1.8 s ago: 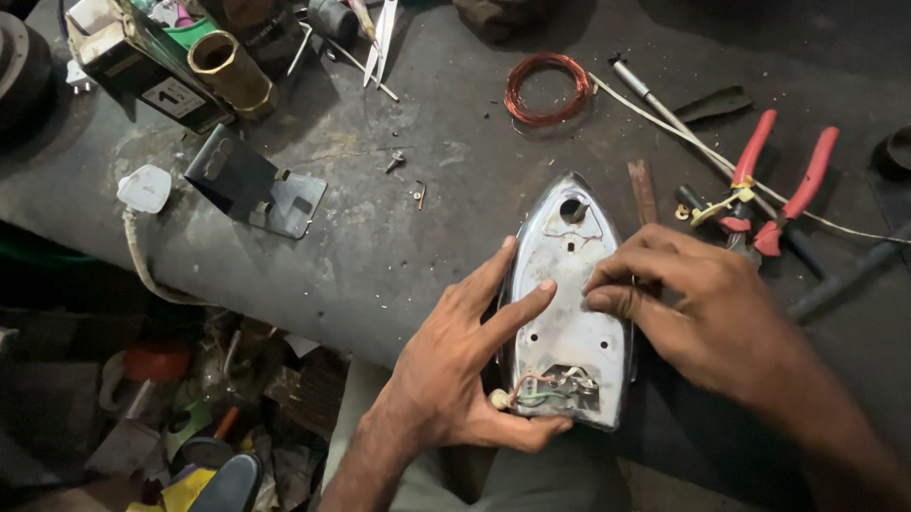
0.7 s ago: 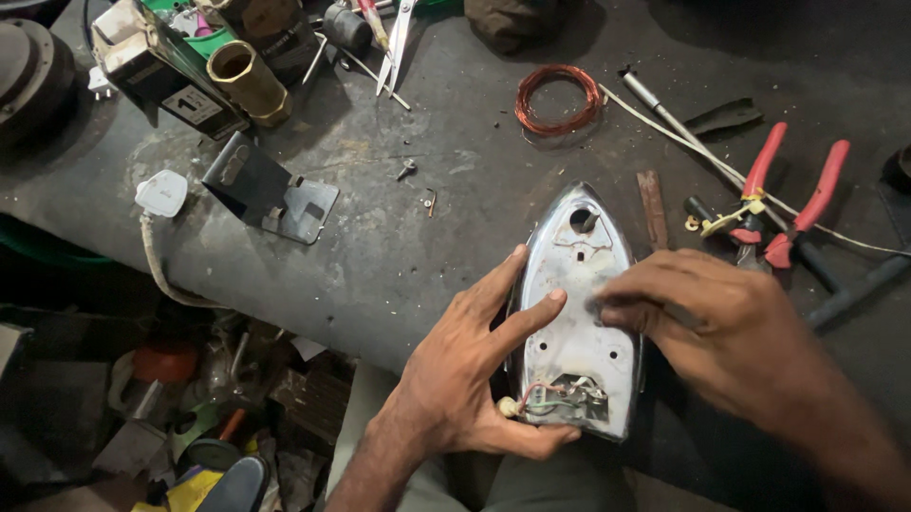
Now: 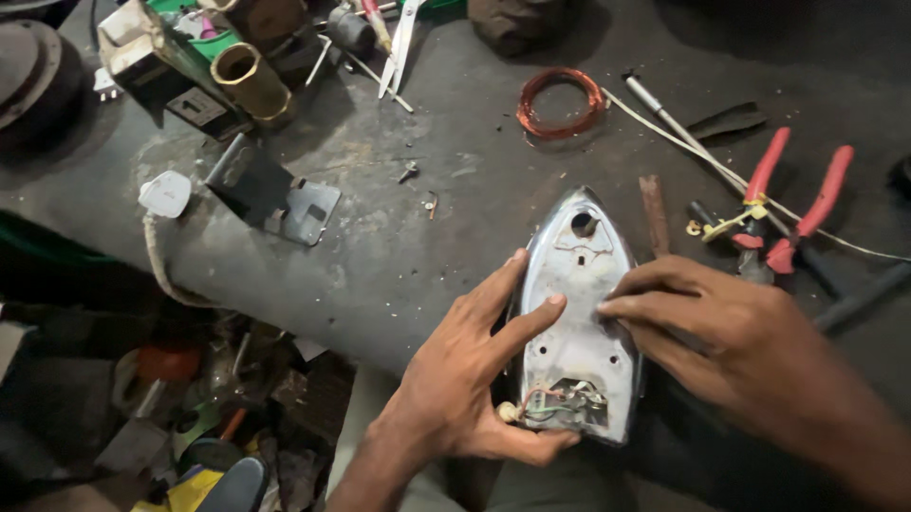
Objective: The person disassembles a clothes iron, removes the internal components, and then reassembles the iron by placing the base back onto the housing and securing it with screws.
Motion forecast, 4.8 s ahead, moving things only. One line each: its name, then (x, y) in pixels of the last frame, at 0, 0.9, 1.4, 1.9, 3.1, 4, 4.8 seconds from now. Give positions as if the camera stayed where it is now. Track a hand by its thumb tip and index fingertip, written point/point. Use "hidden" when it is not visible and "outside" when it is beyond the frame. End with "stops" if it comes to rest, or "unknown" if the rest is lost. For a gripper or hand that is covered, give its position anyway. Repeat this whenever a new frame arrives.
left hand: (566, 444)/(563, 297) (566, 443)/(561, 299) (566, 442)/(561, 299) (568, 445)/(563, 300) (625, 444)/(562, 315) (630, 428)/(564, 329) (629, 430)/(564, 332)
right hand: (632, 347)/(603, 312) (618, 336)/(605, 309) (617, 338)/(606, 308) (607, 325)/(604, 303) (606, 315)/(606, 299) (603, 316)/(600, 304) (599, 318)/(606, 310)

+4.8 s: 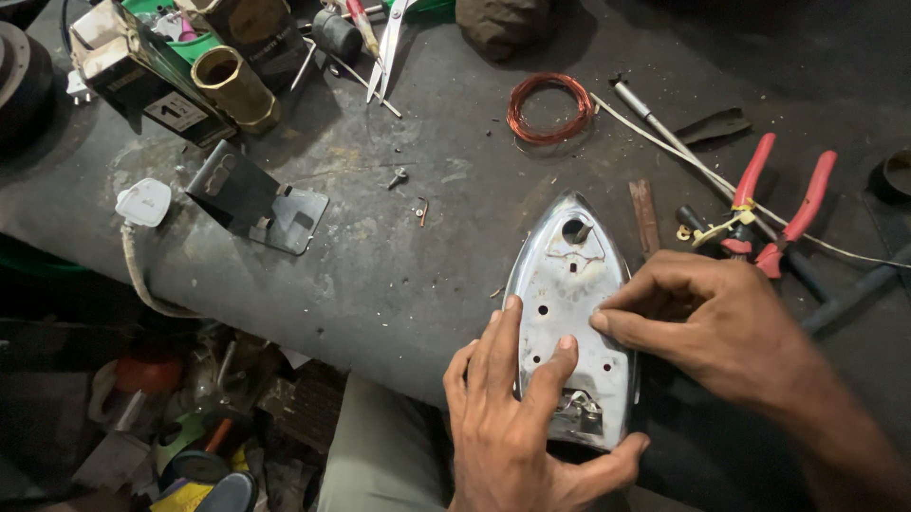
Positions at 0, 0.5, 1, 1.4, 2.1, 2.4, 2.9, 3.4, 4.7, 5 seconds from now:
chrome clothes iron body: (572, 324) (573, 322) (574, 320) (571, 321) (573, 317) (579, 326) (585, 323) (583, 321) (581, 303) (580, 302)
small screw with washer: hidden hidden hidden hidden (625, 286) hidden hidden hidden (649, 372) (642, 378)
left hand: (634, 442)/(565, 343) (635, 438)/(566, 339) (636, 440)/(567, 340) (636, 441)/(566, 341) (637, 439)/(563, 331) (571, 398)/(549, 313) (536, 362)/(546, 330) (563, 362)/(544, 322) (561, 353)/(557, 320) (561, 346)/(562, 317)
right hand: (600, 326)/(606, 317) (605, 326)/(600, 308) (613, 327)/(600, 307) (610, 332)/(594, 302) (652, 289)/(630, 263) (681, 294)/(674, 282) (702, 336)/(694, 334) (706, 369)/(698, 361) (671, 374)/(654, 356) (673, 379)/(667, 361)

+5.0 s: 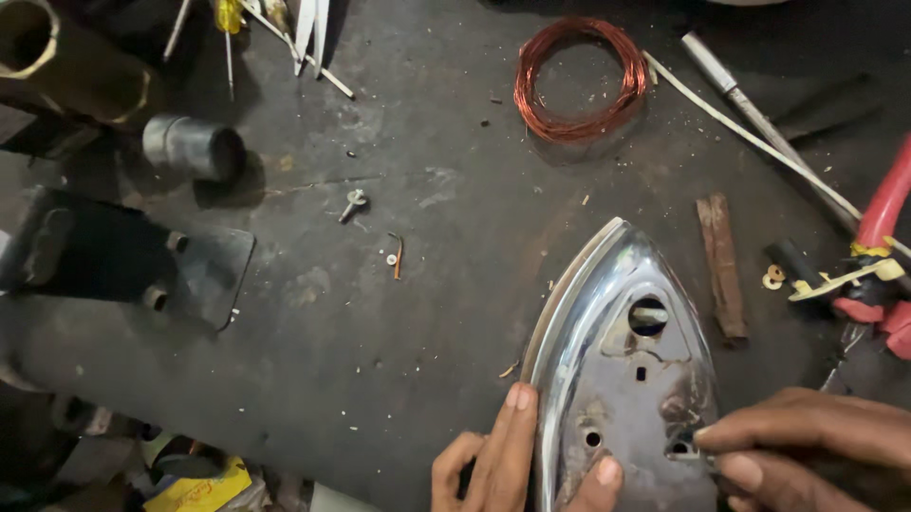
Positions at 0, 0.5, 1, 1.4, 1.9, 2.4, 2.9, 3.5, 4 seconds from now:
chrome clothes iron body: (626, 405) (627, 414) (627, 404) (626, 400) (625, 396) (624, 395) (624, 393) (624, 397) (632, 383)
small screw with washer: (693, 457) (697, 462) (689, 477) (692, 475) outside (708, 500) hidden hidden outside
left hand: (599, 463)/(604, 440) (591, 497)/(606, 459) outside/(613, 457) outside/(619, 477) outside/(623, 479) outside/(627, 488) outside/(626, 486) outside/(633, 499) outside
right hand: (736, 465)/(727, 436) (723, 473)/(695, 429) (719, 479)/(676, 434) (713, 461)/(683, 421) (709, 502)/(697, 439) (686, 474)/(694, 443) (675, 448)/(701, 422) (691, 479)/(684, 438) (678, 474)/(680, 401)

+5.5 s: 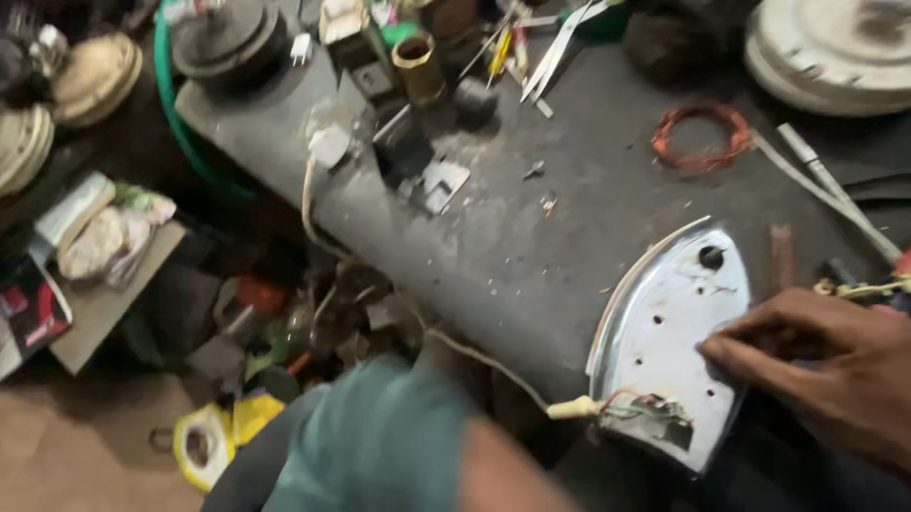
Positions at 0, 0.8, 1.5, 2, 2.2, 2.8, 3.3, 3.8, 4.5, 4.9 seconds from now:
small screw with washer: (727, 353) (727, 353) (747, 354) (756, 356) (758, 354) (752, 359) (778, 358) (774, 358) (763, 358) (764, 358)
left hand: (582, 369)/(589, 316) (583, 222)/(587, 209) (673, 353)/(683, 333) (680, 352)/(684, 332) (683, 348)/(685, 331) (686, 346)/(682, 330) (688, 347)/(691, 336) (697, 343)/(680, 332) (693, 346)/(679, 334) (686, 348)/(668, 332)
right hand: (732, 360)/(732, 343) (719, 373)/(723, 342) (724, 378)/(725, 350) (724, 377)/(726, 346) (725, 378)/(726, 344) (721, 377)/(726, 351) (736, 376)/(729, 341) (731, 374)/(728, 343) stops

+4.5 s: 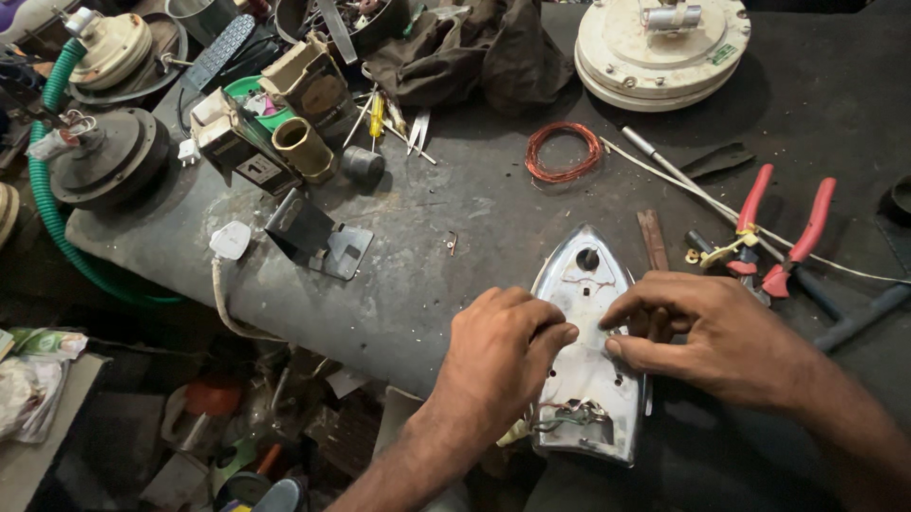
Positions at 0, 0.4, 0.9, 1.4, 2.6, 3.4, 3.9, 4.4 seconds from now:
chrome clothes iron body: (588, 347) (588, 347) (588, 347) (588, 347) (588, 347) (588, 326) (585, 313) (571, 321)
small screw with washer: (615, 333) (614, 333) (614, 332) (611, 331) (604, 337) (625, 361) (637, 376) (612, 353)
left hand: (571, 336)/(560, 327) (567, 338)/(553, 327) (562, 338)/(562, 325) (561, 333)/(555, 319) (522, 314)/(535, 298) (495, 301)/(498, 294) (537, 268)/(522, 276) (530, 323)/(538, 303)
right hand: (607, 351)/(605, 326) (609, 353)/(605, 326) (606, 353)/(604, 324) (608, 349)/(603, 323) (614, 361)/(603, 329) (680, 397)/(643, 385) (644, 383)/(628, 360) (621, 369)/(618, 340)

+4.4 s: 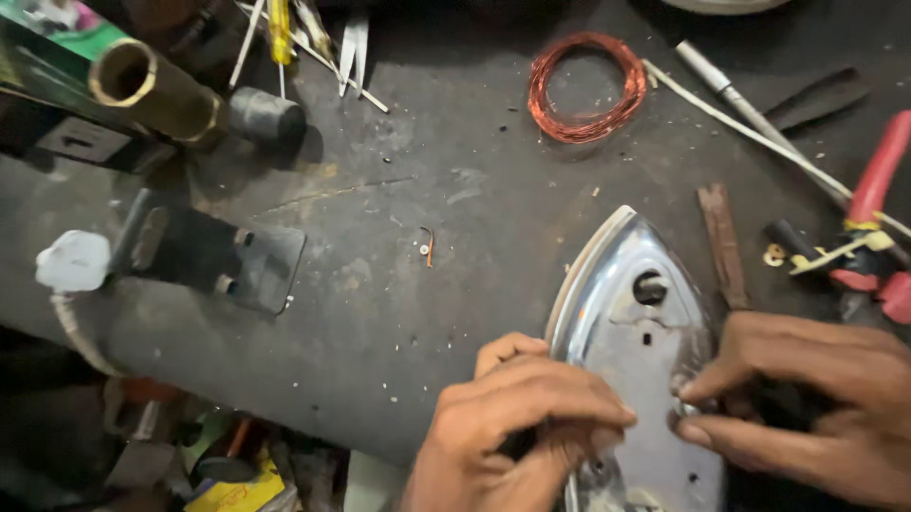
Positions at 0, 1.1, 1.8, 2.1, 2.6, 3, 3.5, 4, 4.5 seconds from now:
chrome clothes iron body: (636, 384) (695, 464) stops
small screw with washer: (683, 410) (710, 418) (710, 416) (705, 408) (709, 413) (708, 414) (719, 417) (713, 404) (711, 405)
left hand: (596, 439)/(614, 419) (618, 468)/(654, 434) (615, 464)/(654, 422) (619, 462)/(657, 426) (619, 470)/(656, 416) (637, 432)/(641, 407) (639, 439)/(633, 416) (604, 456)/(639, 413) (613, 456)/(647, 409)
right hand: (698, 434)/(692, 392) (718, 456)/(694, 405) (716, 454)/(697, 400) (717, 449)/(691, 390) (721, 456)/(695, 398) (721, 457)/(695, 404) (716, 458)/(698, 405) (711, 437)/(699, 388) (708, 443)/(697, 389)

